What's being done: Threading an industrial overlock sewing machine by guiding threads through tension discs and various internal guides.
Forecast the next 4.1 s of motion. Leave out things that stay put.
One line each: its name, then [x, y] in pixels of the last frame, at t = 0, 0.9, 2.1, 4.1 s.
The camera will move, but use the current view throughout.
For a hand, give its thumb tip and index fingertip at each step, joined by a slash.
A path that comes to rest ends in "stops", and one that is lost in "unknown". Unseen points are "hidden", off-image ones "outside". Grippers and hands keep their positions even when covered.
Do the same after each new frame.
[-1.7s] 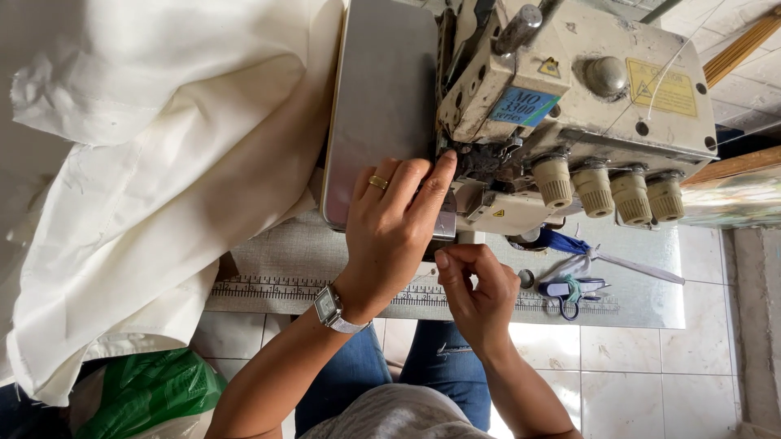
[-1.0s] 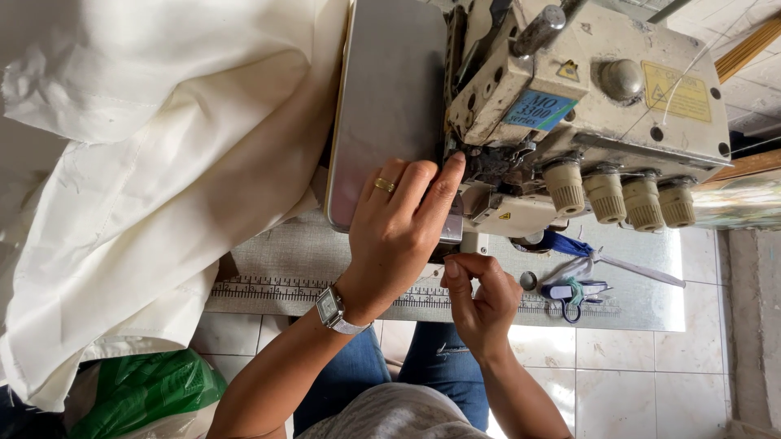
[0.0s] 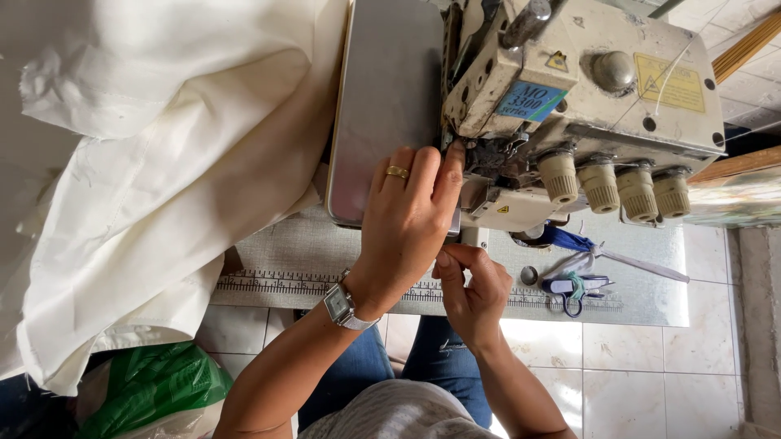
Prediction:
thin sewing thread: [444, 245] [454, 247] [479, 287] [434, 267]
left hand: [445, 162]/[456, 144] [463, 254]/[478, 242] [473, 287]/[481, 288] [442, 191]/[437, 196]
right hand: [443, 254]/[442, 256] [457, 280]/[453, 285] [509, 302]/[501, 293] outside/[667, 10]

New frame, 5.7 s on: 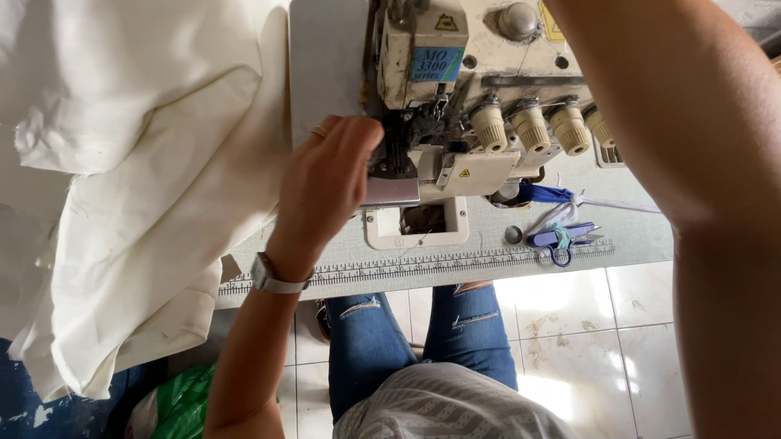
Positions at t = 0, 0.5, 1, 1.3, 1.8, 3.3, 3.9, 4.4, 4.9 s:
metal presser foot swing arm: [365, 88] [331, 87] stops
thin sewing thread: [426, 243] [426, 243] [415, 194] [409, 165] [408, 164] [405, 164] [408, 164] [403, 163] [396, 165]
left hand: [365, 134]/[372, 155] [338, 208]/[342, 207] [359, 171]/[362, 173] [390, 165]/[390, 164] [391, 150]/[390, 157] [391, 141]/[392, 140] [393, 141]/[392, 142] [392, 139]/[392, 141] [391, 147]/[390, 144]

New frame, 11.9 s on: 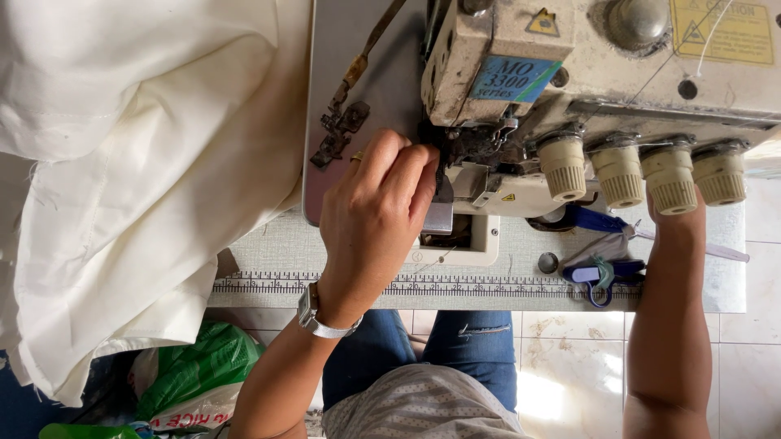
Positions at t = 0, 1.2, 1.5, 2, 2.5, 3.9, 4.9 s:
thin sewing thread: [438, 157] [410, 156] [406, 138] [401, 220] [469, 321] [492, 345] [440, 175]
left hand: [426, 156]/[424, 169] [395, 164]/[408, 142] [379, 138]/[384, 149] [393, 228]/[391, 231] [446, 300]/[447, 318] [475, 348]/[478, 354] [430, 171]/[426, 186]

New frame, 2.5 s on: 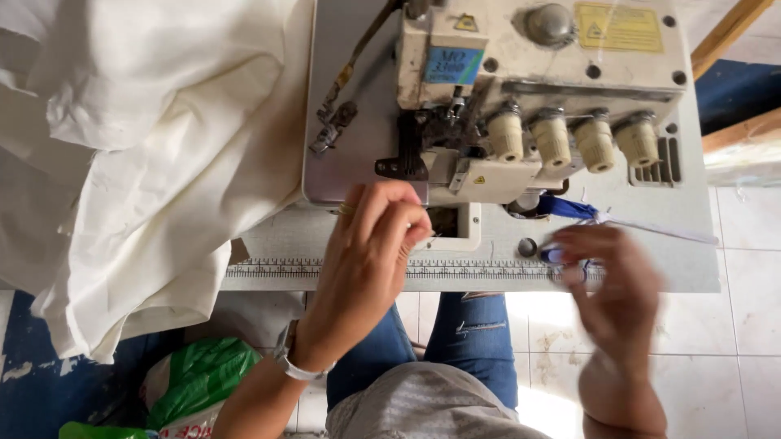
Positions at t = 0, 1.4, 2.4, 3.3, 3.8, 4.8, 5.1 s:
thin sewing thread: [431, 233] [457, 267] [411, 137] stops
left hand: [412, 218]/[413, 230] [442, 268]/[444, 271] [403, 135]/[400, 146] stops
right hand: [568, 255]/[567, 241] [471, 260]/[469, 267] [441, 248]/[440, 247] stops

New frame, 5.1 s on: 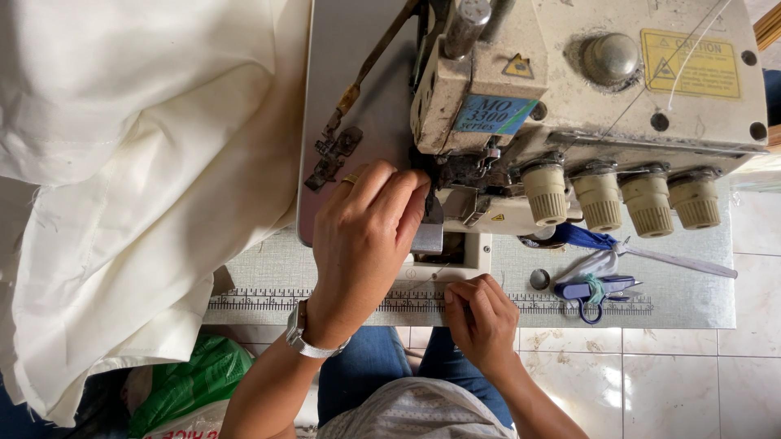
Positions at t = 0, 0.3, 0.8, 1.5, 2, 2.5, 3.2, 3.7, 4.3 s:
thin sewing thread: [431, 180] [431, 181] [432, 181] [430, 179] [429, 179] [430, 179] [434, 179] [411, 188] [421, 161]
left hand: [421, 181]/[418, 189] [420, 181]/[418, 190] [420, 182]/[418, 191] [421, 181]/[422, 186] [419, 181]/[419, 187] [420, 182]/[418, 189] [426, 181]/[418, 189] [404, 195]/[404, 184] [409, 158]/[400, 164]

